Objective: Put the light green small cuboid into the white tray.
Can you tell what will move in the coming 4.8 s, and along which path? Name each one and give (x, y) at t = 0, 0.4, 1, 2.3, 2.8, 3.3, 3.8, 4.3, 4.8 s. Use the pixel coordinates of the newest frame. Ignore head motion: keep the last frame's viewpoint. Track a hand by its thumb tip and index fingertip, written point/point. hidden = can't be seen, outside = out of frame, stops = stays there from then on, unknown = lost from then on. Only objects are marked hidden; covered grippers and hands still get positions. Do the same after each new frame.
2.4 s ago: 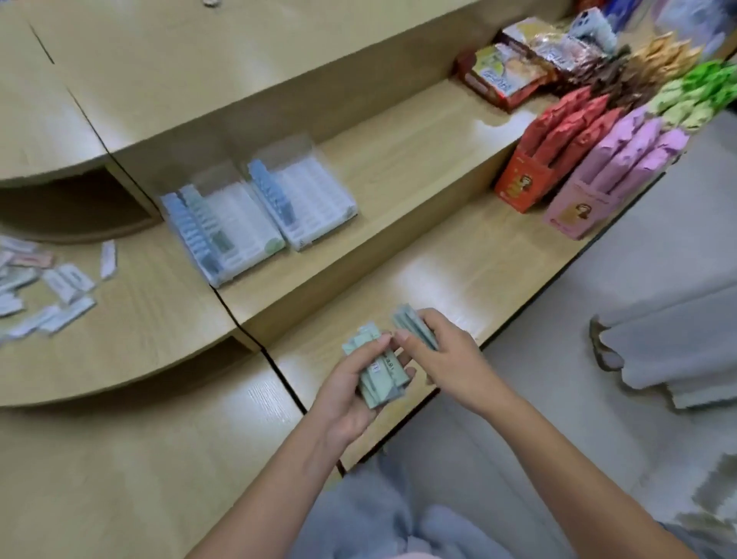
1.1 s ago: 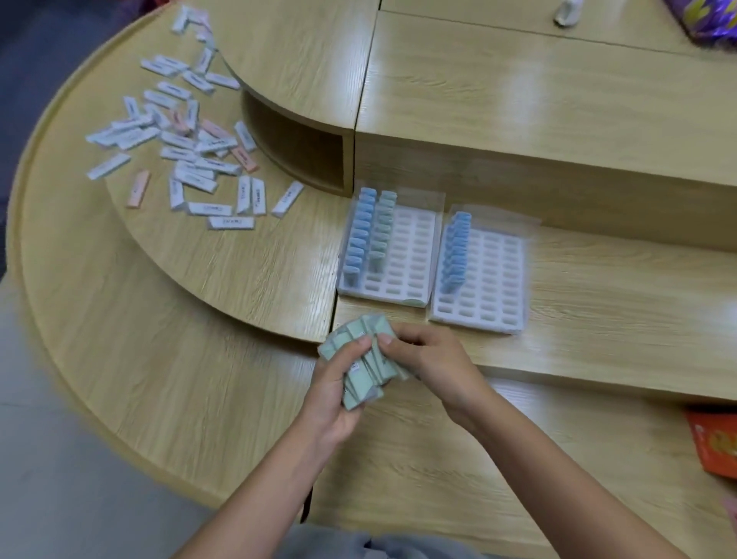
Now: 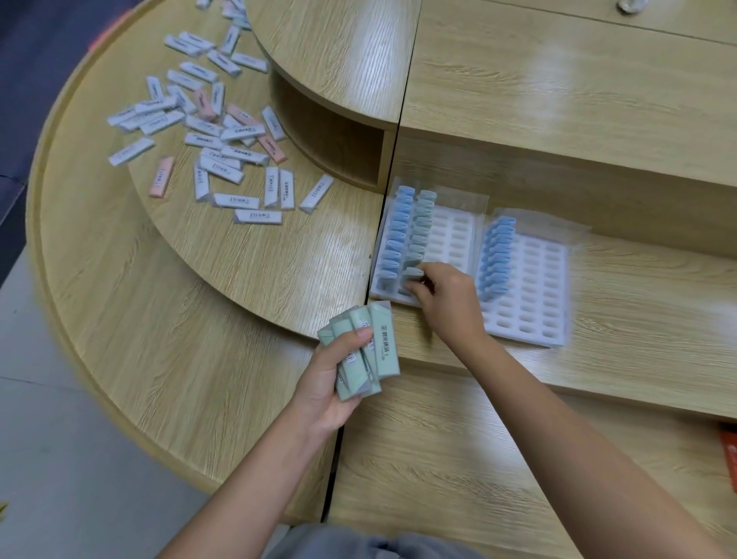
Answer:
bunch of light green cuboids: (358, 350) (354, 357) (377, 347) (373, 357) (374, 354) (474, 355) (517, 334) (485, 332) (482, 330)
light green cuboid: hidden hidden (422, 327) (411, 278) (406, 283) stops
light green cuboid: hidden hidden hidden hidden hidden hidden (588, 282) (541, 236) (523, 230)
left hand: (376, 338)/(384, 318) (370, 346)/(378, 330) (406, 341)/(401, 323) (403, 353)/(390, 331) (409, 350)/(395, 331) (511, 341)/(509, 331) (554, 321)/(544, 314) (521, 318)/(508, 310) (518, 320)/(508, 311)
right hand: (407, 280)/(414, 279) (413, 269)/(421, 265) (423, 306)/(428, 309) (410, 283)/(415, 274) (418, 284)/(420, 272) (488, 401)/(505, 329) (589, 292)/(578, 275) (551, 226)/(550, 216) (538, 230)/(519, 219)

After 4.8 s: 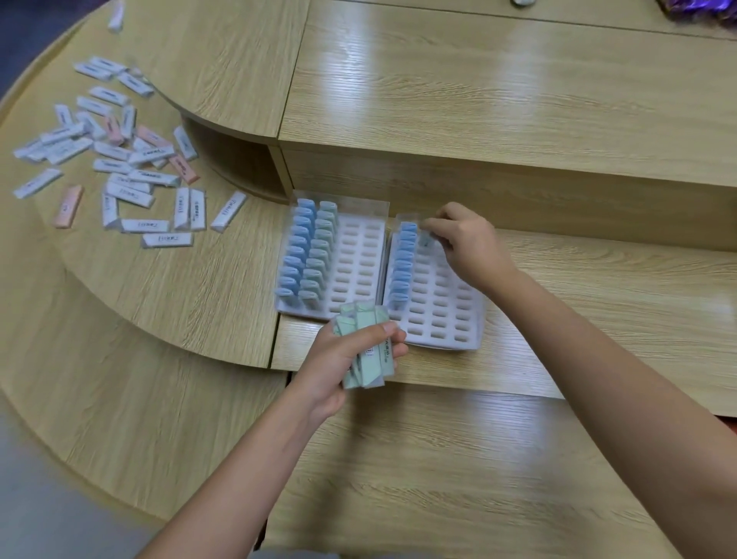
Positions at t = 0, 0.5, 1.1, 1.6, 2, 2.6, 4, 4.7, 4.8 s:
bunch of light green cuboids: (364, 345) (373, 345) (364, 344) (358, 349) (361, 350) (363, 354) (382, 329) (372, 338) (373, 336)
light green cuboid: hidden (396, 339) (440, 274) (426, 244) stops
light green cuboid: hidden hidden hidden hidden hidden hidden (403, 326) (444, 246) (433, 249)
left hand: (396, 332)/(395, 322) (409, 342)/(409, 321) (400, 334)/(394, 320) (398, 344)/(390, 326) (400, 344)/(393, 328) (402, 346)/(395, 330) (414, 321)/(411, 304) (393, 327)/(402, 316) (395, 327)/(402, 313)
right hand: (445, 232)/(426, 223) (401, 307)/(396, 300) (435, 259)/(447, 243) (416, 228)/(456, 227) (416, 227)/(457, 225) (431, 230)/(441, 232) (406, 355)/(418, 328) (452, 240)/(450, 230) (444, 241)/(442, 233)

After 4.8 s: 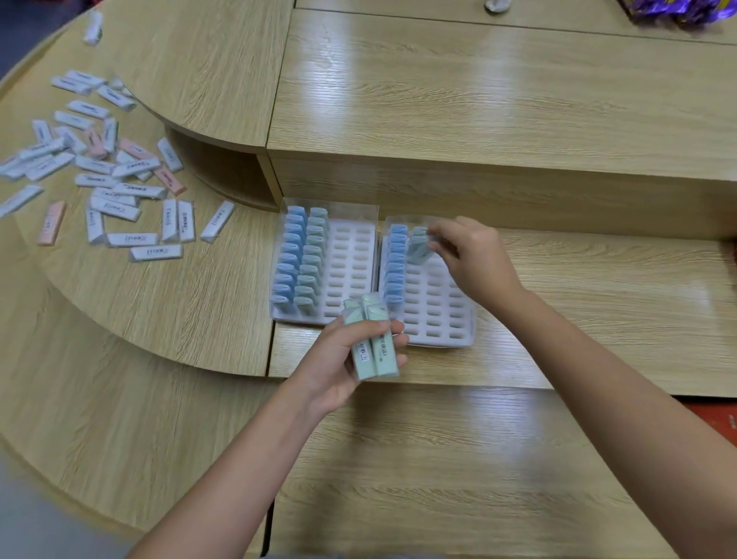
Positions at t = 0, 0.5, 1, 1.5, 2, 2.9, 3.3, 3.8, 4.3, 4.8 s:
bunch of light green cuboids: (371, 338) (377, 336) (377, 332) (383, 345) (369, 350) (368, 341) (367, 345) (374, 337) (347, 328) (344, 334)
light green cuboid: hidden hidden (399, 333) (425, 330) (419, 258) (413, 255) (414, 262) stops
light green cuboid: hidden hidden hidden hidden hidden hidden (384, 347) (411, 327) (429, 268) (415, 268)
left hand: (392, 328)/(398, 314) (397, 323)/(397, 308) (400, 316)/(399, 300) (417, 333)/(412, 317) (394, 343)/(395, 322) (395, 334)/(391, 316) (395, 336)/(391, 317) (406, 328)/(404, 307) (376, 326)/(372, 305) (374, 330)/(369, 309)
right hand: (434, 242)/(432, 235) (422, 251)/(426, 250) (416, 280)/(408, 278) (429, 295)/(428, 293) (437, 250)/(418, 245) (429, 252)/(427, 254) (422, 262)/(421, 258) (410, 296)/(410, 290) (435, 249)/(434, 242) (423, 258)/(424, 258)

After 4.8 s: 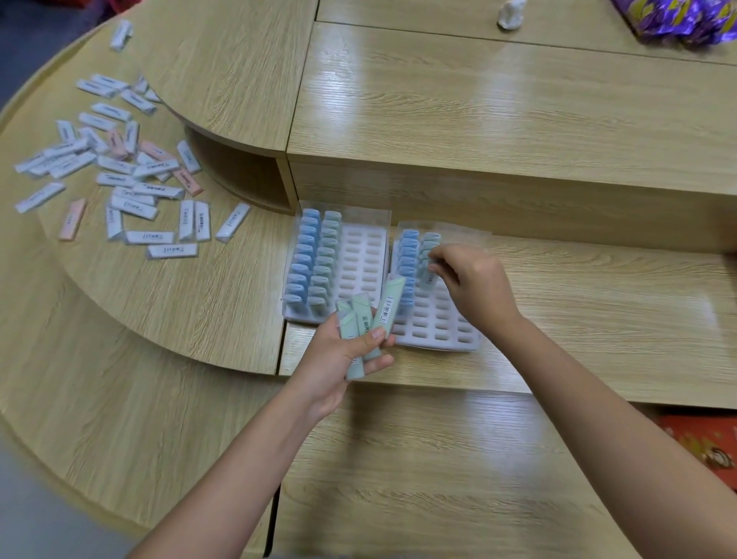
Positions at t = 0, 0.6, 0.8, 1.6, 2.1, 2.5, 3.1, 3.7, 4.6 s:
bunch of light green cuboids: (358, 333) (361, 339) (365, 340) (391, 357) (392, 360) (388, 362) (382, 356) (393, 365) (384, 365)
light green cuboid: (388, 305) (392, 313) (398, 314) (451, 274) (433, 284) (427, 280) stops
light green cuboid: hidden hidden hidden hidden hidden hidden (397, 352) (426, 361) (430, 295)
left hand: (387, 330)/(383, 309) (389, 339)/(387, 318) (394, 340)/(391, 320) (407, 360)/(417, 337) (411, 360)/(420, 343) (408, 357)/(416, 343) (402, 356)/(405, 335) (422, 362)/(422, 346) (405, 362)/(410, 345)
right hand: (435, 262)/(436, 263) (435, 269)/(434, 268) (436, 276)/(429, 266) (463, 261)/(467, 257) (438, 282)/(437, 277) (433, 275)/(433, 269) (435, 287)/(429, 279) (426, 326)/(421, 315) (448, 293)/(434, 280)

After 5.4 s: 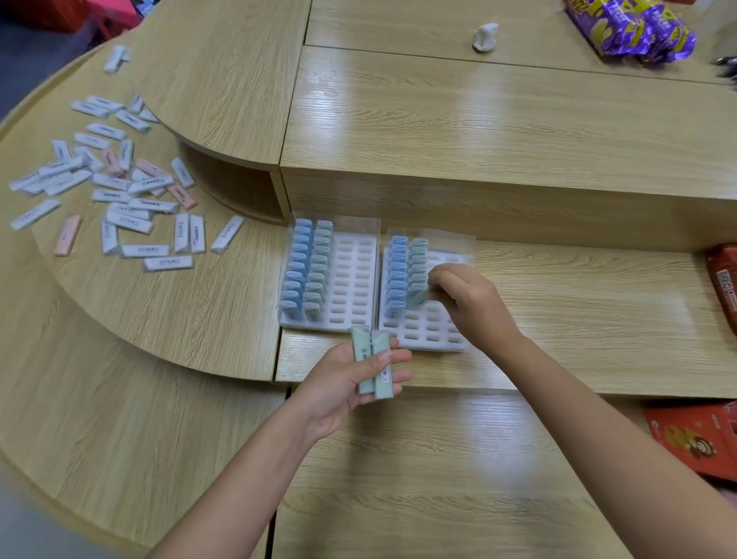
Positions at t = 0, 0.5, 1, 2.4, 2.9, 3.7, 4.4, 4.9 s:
light green cuboid: (382, 364) (384, 361) (414, 350) (415, 310) (417, 309) (417, 309) (417, 309) hidden
light green cuboid: (363, 358) (363, 358) (385, 356) (393, 357) (422, 330) (417, 320) (422, 317) hidden
left hand: (391, 354)/(398, 343) (390, 345)/(401, 337) (409, 343)/(414, 336) (395, 343)/(410, 328) (404, 331)/(418, 318) (342, 381)/(361, 377) (301, 458)/(316, 455) outside
right hand: (438, 286)/(435, 286) (422, 300)/(416, 291) (420, 334)/(420, 332) (420, 312)/(411, 298) (437, 318)/(436, 315) (425, 316)/(427, 320) (406, 464)/(408, 461) (213, 541)/(222, 524)

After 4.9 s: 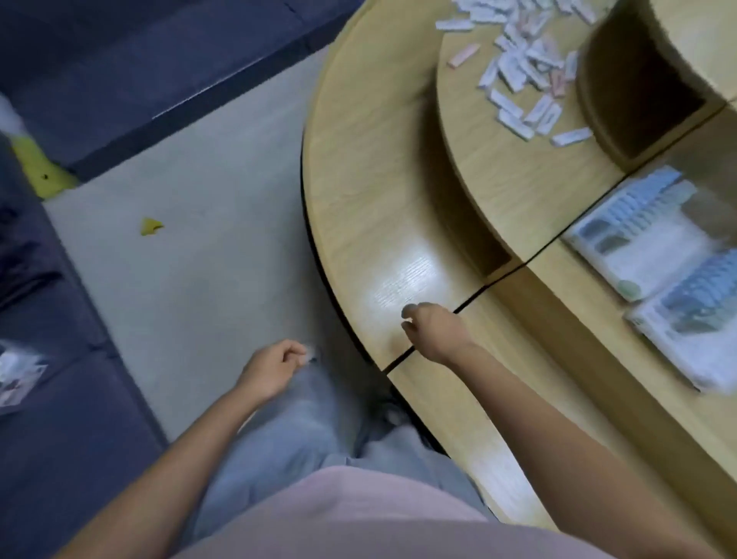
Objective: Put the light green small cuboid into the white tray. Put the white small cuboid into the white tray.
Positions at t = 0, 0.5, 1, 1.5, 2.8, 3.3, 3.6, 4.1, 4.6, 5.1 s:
left hand: (290, 362)/(298, 359) (134, 292)/(144, 290) (151, 141)/(160, 142) (184, 26)/(192, 29) outside outside outside outside outside outside
right hand: (400, 314)/(402, 313) (267, 243)/(273, 250) (276, 156)/(280, 165) (299, 9)/(298, 16) outside outside outside/(609, 4) outside outside outside

